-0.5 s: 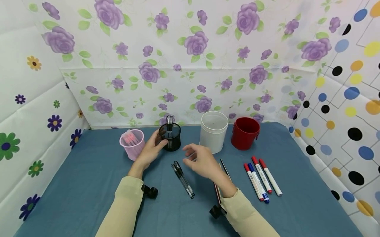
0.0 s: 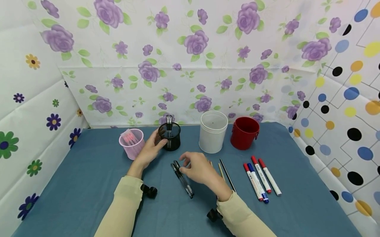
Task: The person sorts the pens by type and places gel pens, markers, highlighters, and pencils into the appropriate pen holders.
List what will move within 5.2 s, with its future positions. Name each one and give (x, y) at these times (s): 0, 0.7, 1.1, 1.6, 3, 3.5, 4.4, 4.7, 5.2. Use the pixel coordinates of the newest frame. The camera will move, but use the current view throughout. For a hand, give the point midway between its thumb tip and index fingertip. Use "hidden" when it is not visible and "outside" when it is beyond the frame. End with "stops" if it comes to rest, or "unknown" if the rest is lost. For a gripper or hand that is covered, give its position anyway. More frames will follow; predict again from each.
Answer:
black gel pen: (181, 180) (181, 180) (180, 180) (179, 182) (186, 162) (187, 152) (185, 122) (180, 115) (174, 114)
right hand: (178, 163) (176, 174) (176, 177) (177, 181) (185, 163) (186, 154) (183, 124) (178, 117) (173, 116)

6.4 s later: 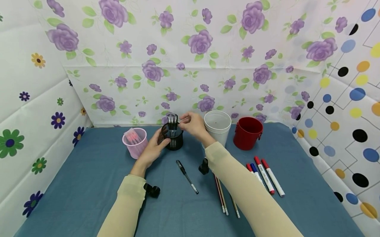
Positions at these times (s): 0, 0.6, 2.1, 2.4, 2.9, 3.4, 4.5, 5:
right hand: (178, 122) (177, 123) (187, 150) (187, 152) (185, 158) (184, 167) (185, 173) (187, 168)

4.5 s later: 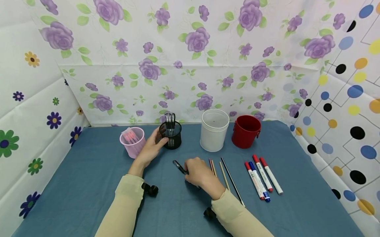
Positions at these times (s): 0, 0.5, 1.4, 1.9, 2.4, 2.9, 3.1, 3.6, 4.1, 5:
black gel pen: (187, 174) (188, 170) (189, 151) (186, 141) (181, 120) (174, 112) (174, 114) (175, 118) (174, 122) (174, 128)
right hand: (183, 172) (185, 167) (186, 150) (184, 140) (179, 121) (172, 114) (172, 115) (173, 119) (174, 122) (177, 121)

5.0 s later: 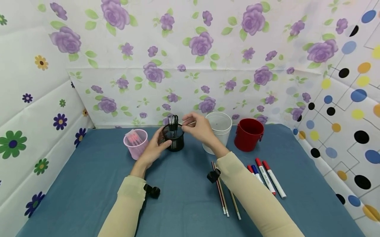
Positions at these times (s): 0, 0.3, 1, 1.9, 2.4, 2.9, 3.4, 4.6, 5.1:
left hand: (166, 132) (166, 130) (165, 127) (180, 123) (198, 128) (205, 128) stops
right hand: (180, 124) (185, 123) (218, 129) (237, 145) (240, 152) (237, 161) (231, 169) (216, 184) (215, 186)

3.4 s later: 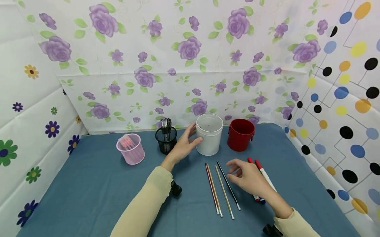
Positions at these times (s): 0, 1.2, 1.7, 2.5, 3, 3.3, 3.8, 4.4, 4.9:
red striped pencil: (212, 189) (212, 189) (211, 189) (213, 186) (217, 172) (223, 155) (234, 133) (238, 107) (231, 96)
right hand: (223, 169) (209, 184) (208, 186) (210, 186) (215, 171) (220, 157) (230, 136) (233, 112) (226, 101)

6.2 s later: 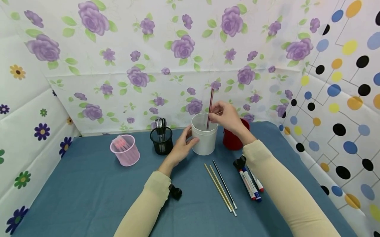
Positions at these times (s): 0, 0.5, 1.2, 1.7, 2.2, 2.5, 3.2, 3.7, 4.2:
red striped pencil: (210, 111) (203, 126) stops
yellow pencil: (218, 188) (218, 188) (218, 188) (218, 188) (218, 188) (218, 188) (217, 188) (215, 187) (216, 177)
right hand: (207, 113) (208, 113) (219, 126) (215, 152) (211, 169) (209, 173) (209, 181) (208, 180) (211, 170)

